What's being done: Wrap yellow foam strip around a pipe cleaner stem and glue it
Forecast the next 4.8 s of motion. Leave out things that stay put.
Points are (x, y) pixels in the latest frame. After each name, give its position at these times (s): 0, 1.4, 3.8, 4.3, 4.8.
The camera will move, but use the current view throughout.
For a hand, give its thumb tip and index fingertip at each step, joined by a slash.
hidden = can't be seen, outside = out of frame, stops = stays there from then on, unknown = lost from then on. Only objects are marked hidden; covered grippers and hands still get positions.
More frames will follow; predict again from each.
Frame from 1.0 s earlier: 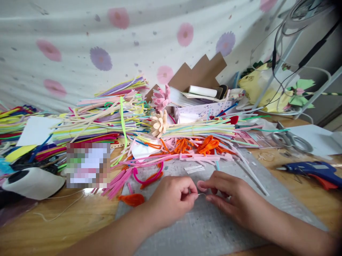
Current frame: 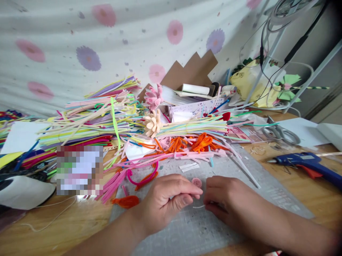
short thin white stem: (199, 207) (208, 203) (208, 203) (208, 203) hidden
small white paper scrap: hidden hidden hidden (299, 119) (215, 160)
left hand: (195, 199)/(206, 195) (185, 189)/(199, 185) unknown
right hand: (209, 203)/(208, 211) (232, 91)/(223, 90) unknown

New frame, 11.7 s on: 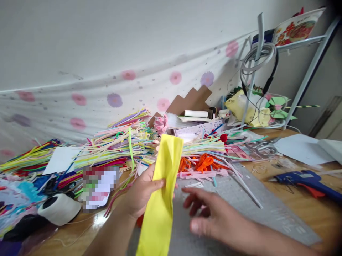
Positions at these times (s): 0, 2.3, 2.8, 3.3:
wide folded yellow sheet: (162, 196) (165, 211) (159, 214) (163, 230)
left hand: (168, 180)/(171, 166) (179, 189)/(184, 187) (175, 189)/(179, 186) (180, 205)/(184, 204)

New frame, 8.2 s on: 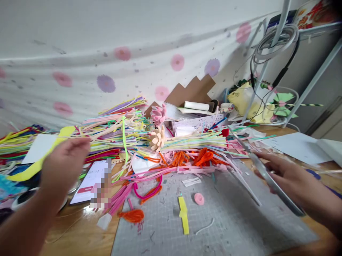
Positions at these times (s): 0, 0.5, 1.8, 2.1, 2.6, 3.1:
large metal scissors: (256, 162) (220, 125) (216, 135) stops
long narrow yellow strip: (183, 215) (184, 221) (190, 218) (187, 225) (179, 200) (189, 201)
left hand: (91, 147)/(92, 142) (186, 212)/(200, 203) (181, 204)/(185, 209) (180, 205)/(185, 210) (181, 205)/(175, 210) (188, 206)/(187, 192)
right hand: (255, 168)/(249, 155) (222, 132)/(218, 122) (201, 202)/(192, 201) (193, 213)/(186, 218) (191, 185)/(196, 187) (190, 194)/(194, 196)

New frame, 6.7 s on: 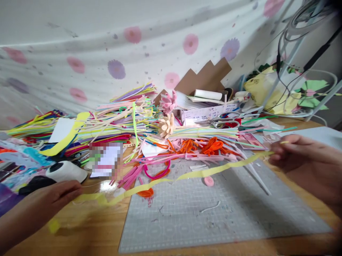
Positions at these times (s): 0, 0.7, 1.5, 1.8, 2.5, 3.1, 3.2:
long narrow yellow strip: (179, 178) (211, 176) (202, 185) (206, 187) (201, 184) stops
left hand: (84, 188)/(83, 193) (211, 180)/(207, 187) (209, 186)/(204, 192) (213, 190)/(213, 189) (206, 184)/(204, 189) (205, 182)/(204, 183) (203, 183)/(204, 183)
right hand: (281, 138)/(283, 149) (213, 169)/(216, 176) (211, 184)/(211, 182) (209, 184)/(209, 182) (209, 186)/(207, 183) (214, 181)/(214, 184) (214, 182)/(216, 186)

